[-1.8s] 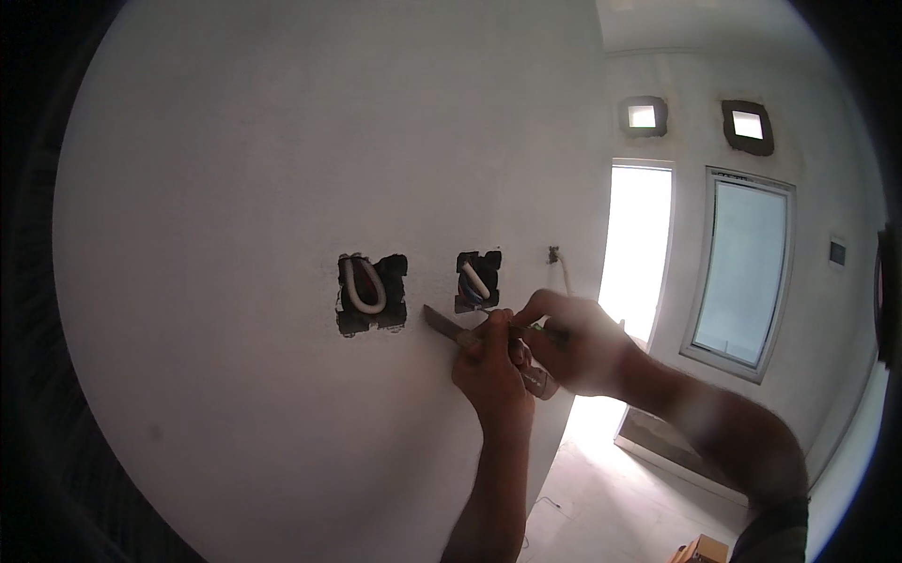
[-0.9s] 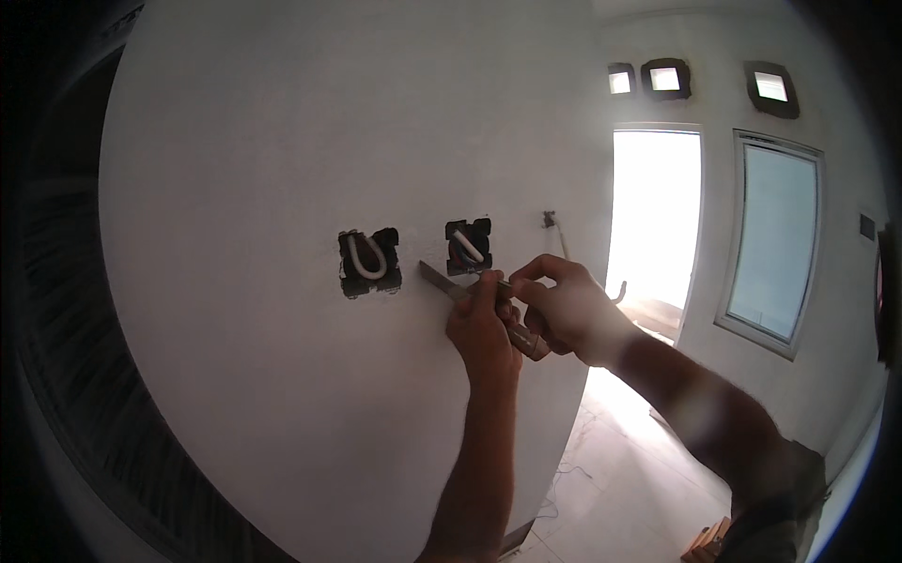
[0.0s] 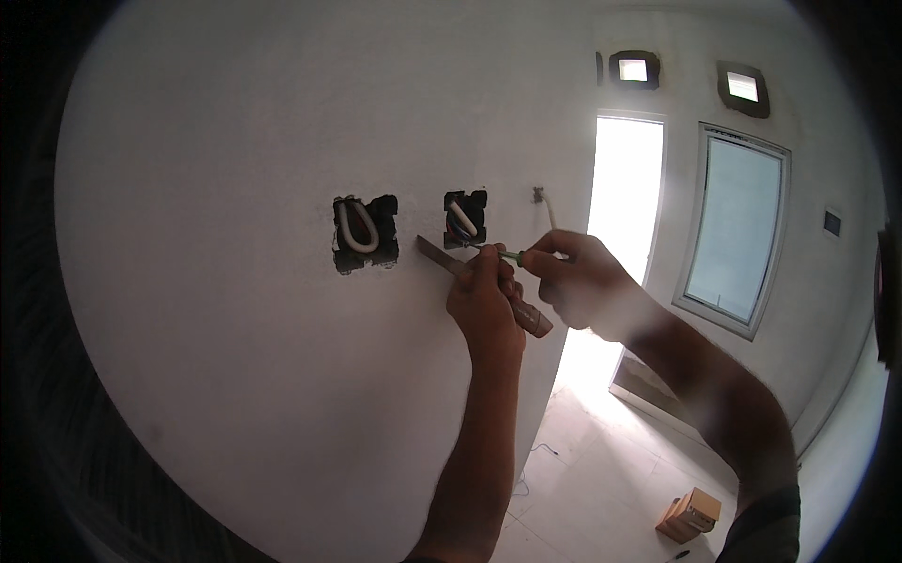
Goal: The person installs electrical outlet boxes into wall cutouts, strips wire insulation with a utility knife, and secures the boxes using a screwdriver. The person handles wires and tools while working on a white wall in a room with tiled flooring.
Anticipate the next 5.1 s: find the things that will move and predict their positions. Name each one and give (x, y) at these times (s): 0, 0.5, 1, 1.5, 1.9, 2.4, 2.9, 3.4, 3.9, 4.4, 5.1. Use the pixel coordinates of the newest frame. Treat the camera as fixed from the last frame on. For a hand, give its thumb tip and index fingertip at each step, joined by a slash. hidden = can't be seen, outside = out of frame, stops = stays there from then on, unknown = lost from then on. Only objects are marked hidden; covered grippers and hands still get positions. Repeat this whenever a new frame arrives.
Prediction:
knife with brown handle: (472, 276) (476, 274) (476, 279) (471, 283) (474, 281) (472, 278) (473, 279) (478, 277) (477, 279) (471, 283) (383, 523)
green-handled screwdriver: (514, 256) (510, 265) (509, 261) (512, 273) (518, 265) (505, 257) (507, 258) (520, 258) (520, 263) (520, 278) (421, 543)
left hand: (486, 244)/(501, 250) (491, 240)/(504, 256) (488, 246)/(498, 264) (481, 247)/(494, 253) (481, 243)/(497, 254) (481, 243)/(498, 252) (481, 243)/(498, 250) (485, 243)/(501, 247) (489, 245)/(502, 254) (485, 248)/(497, 245) (407, 513)/(412, 511)
right hand: (523, 259)/(529, 265) (521, 263)/(522, 257) (515, 269)/(512, 268) (517, 284)/(526, 276) (513, 288)/(513, 272) (510, 284)/(516, 262) (510, 280)/(517, 265) (528, 269)/(533, 248) (532, 268)/(534, 250) (518, 273)/(521, 259) (471, 244)/(477, 268)

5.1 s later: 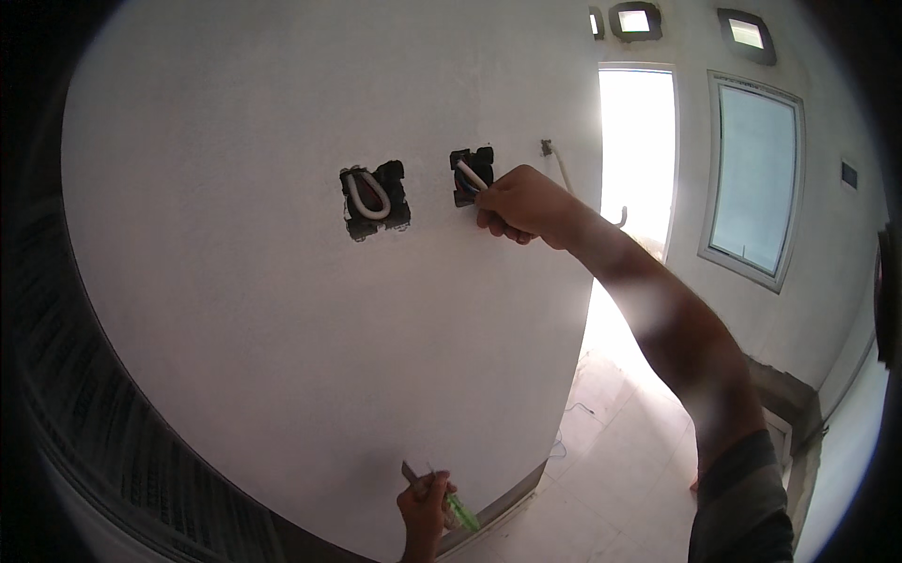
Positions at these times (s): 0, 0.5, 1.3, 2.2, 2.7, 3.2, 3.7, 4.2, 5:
knife with brown handle: (419, 488) (408, 511) outside outside outside (532, 550) (551, 511) (579, 440) hidden
green-handled screwdriver: (457, 507) (443, 529) outside outside outside outside (563, 531) (600, 435) hidden
left hand: (442, 477)/(447, 475) (430, 502)/(436, 508) outside outside outside outside (537, 504)/(549, 510) (527, 453)/(527, 451) (463, 211)/(447, 216)
right hand: (482, 201)/(490, 225) (467, 198)/(479, 207) (564, 550)/(568, 555) outside outside outside (540, 518)/(534, 519) (587, 443)/(575, 449) (648, 552)/(618, 556)

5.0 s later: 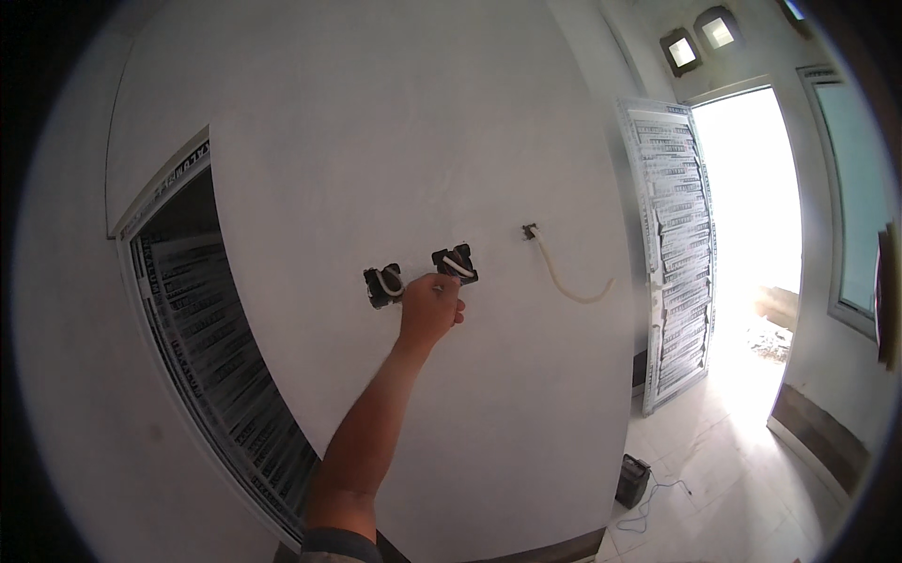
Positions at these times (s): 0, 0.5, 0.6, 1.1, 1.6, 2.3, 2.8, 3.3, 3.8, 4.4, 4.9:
green-handled screwdriver: hidden hidden hidden hidden hidden (597, 442) (579, 381) (488, 250) stops
white cable with colored wires: (457, 266) (456, 266) (454, 265) (457, 262) (461, 273) (464, 273) (474, 270) (456, 275) stops
left hand: (459, 281)/(457, 284) (465, 270)/(472, 275) (461, 268)/(469, 269) (465, 258)/(469, 265) (468, 281)/(468, 282) (464, 290)/(466, 270) (508, 273)/(508, 262) (447, 284)/(474, 272) (468, 263)/(484, 249) (472, 252)/(478, 244) (469, 244)/(487, 239)
right hand: outside outside outside outside outside (598, 454)/(598, 437) (576, 395)/(583, 378) (484, 256)/(487, 248) (483, 255)/(488, 248) (484, 254)/(489, 250) (485, 266)/(489, 251)

